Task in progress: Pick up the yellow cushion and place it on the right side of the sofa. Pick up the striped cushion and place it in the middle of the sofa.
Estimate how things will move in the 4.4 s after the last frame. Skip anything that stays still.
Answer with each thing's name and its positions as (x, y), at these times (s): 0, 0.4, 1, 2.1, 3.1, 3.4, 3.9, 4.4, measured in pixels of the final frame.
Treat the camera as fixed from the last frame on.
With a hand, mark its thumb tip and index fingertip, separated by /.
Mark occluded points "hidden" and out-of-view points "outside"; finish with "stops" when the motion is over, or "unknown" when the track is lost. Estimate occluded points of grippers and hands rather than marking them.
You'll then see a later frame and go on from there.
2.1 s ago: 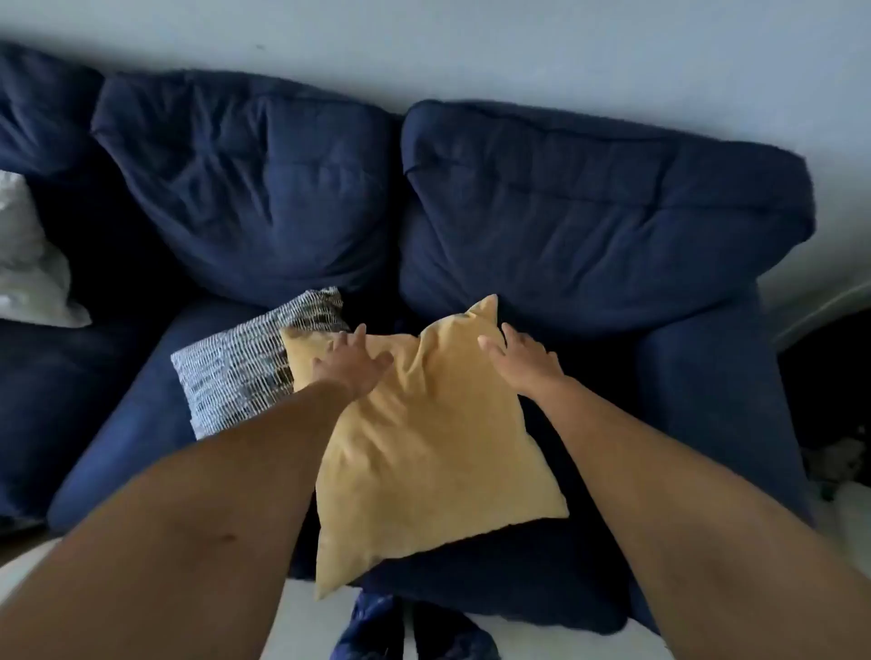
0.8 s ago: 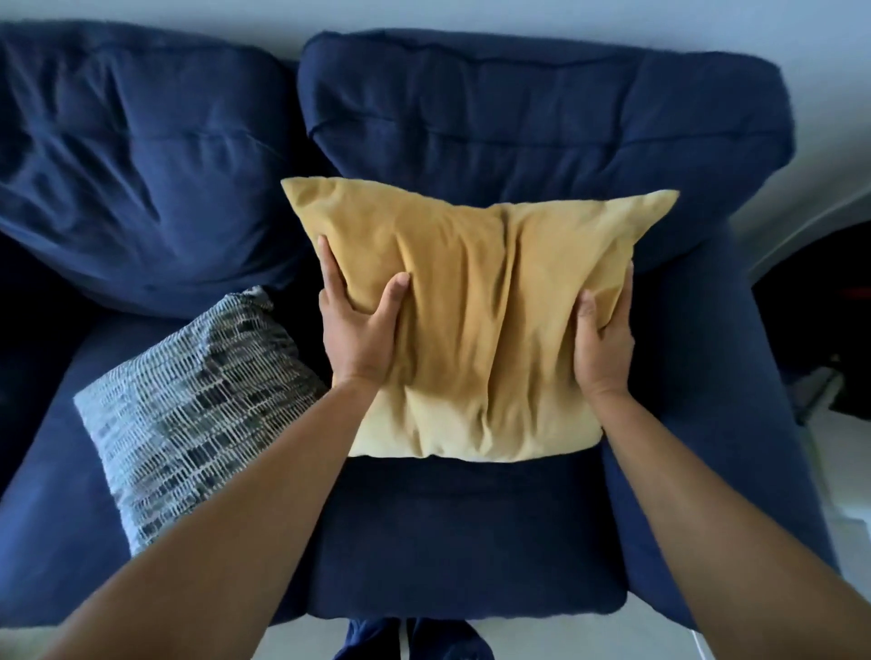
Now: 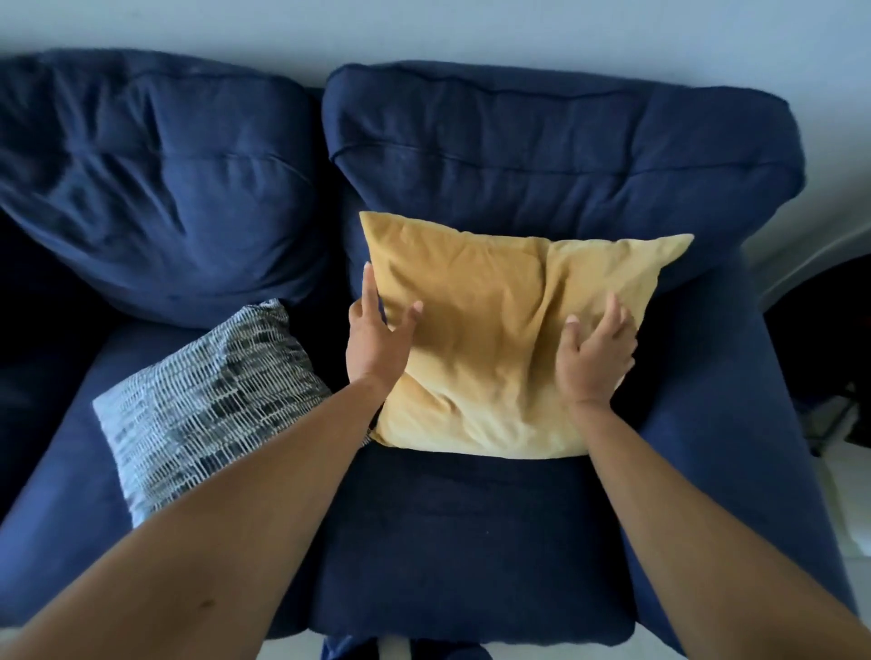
yellow cushion: (501, 340) (518, 332) stops
black and white striped cushion: (211, 408) (211, 408) (195, 436) (83, 331) (129, 281) (125, 283) (121, 277) (165, 282)
left hand: (417, 301)/(363, 263) (257, 341)/(259, 321) (159, 371)/(139, 350) (21, 328)/outside (10, 224)/(2, 235) outside/(6, 227) outside (91, 249)/(71, 215)
right hand: (572, 320)/(611, 298) (384, 328)/(378, 317) (303, 395)/(347, 411) (159, 293)/(188, 260) (222, 215)/(235, 220) (208, 212)/(211, 219) (215, 207)/(237, 190) (208, 239)/(214, 198)

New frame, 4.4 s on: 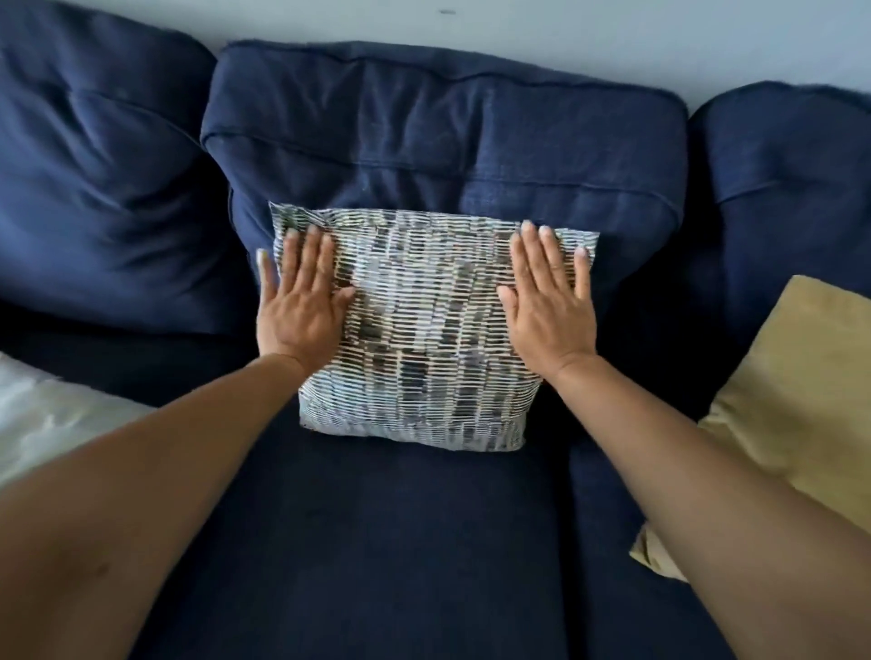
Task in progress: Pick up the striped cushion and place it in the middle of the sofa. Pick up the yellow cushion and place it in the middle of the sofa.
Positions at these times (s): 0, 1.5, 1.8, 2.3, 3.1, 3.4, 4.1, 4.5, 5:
yellow cushion: (803, 415) (803, 415) (803, 415) (803, 415) (803, 415) (806, 449) (858, 410) outside outside
left hand: (349, 286)/(325, 241) (321, 288)/(287, 243) (422, 302)/(419, 247) (381, 271)/(357, 222) (807, 372)/(750, 347) outside/(764, 313) (847, 256)/(833, 272) outside (846, 324)/(804, 269)
right hand: (506, 286)/(524, 236) (538, 295)/(582, 255) (480, 287)/(502, 239) (550, 291)/(579, 254) outside outside outside outside outside

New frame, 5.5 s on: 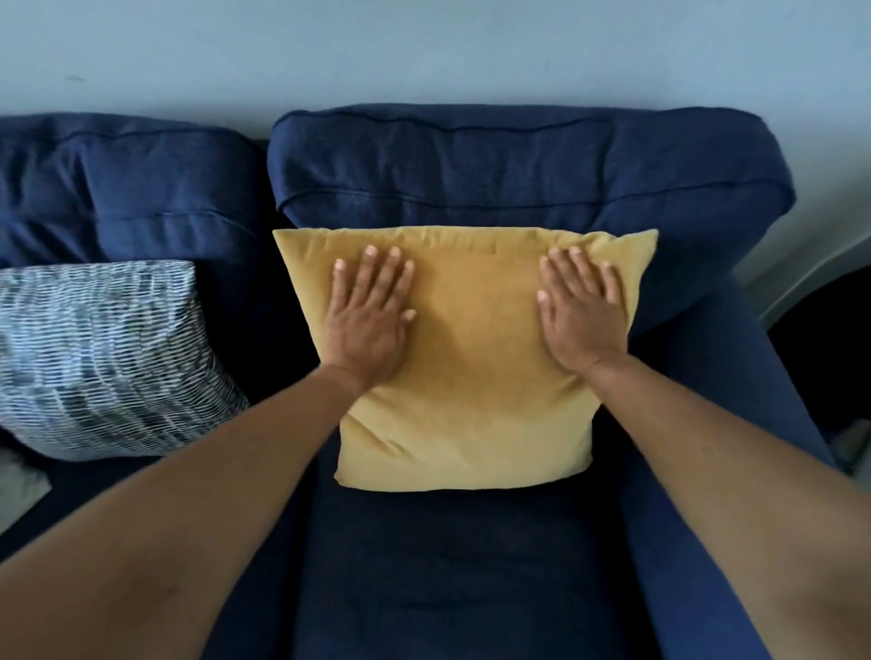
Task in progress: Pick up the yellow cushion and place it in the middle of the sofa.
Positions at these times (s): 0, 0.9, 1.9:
left hand: (408, 305)/(400, 258) (428, 313)/(400, 263) (415, 329)/(383, 278)
right hand: (545, 291)/(549, 259) (545, 298)/(580, 260) (546, 325)/(564, 287)

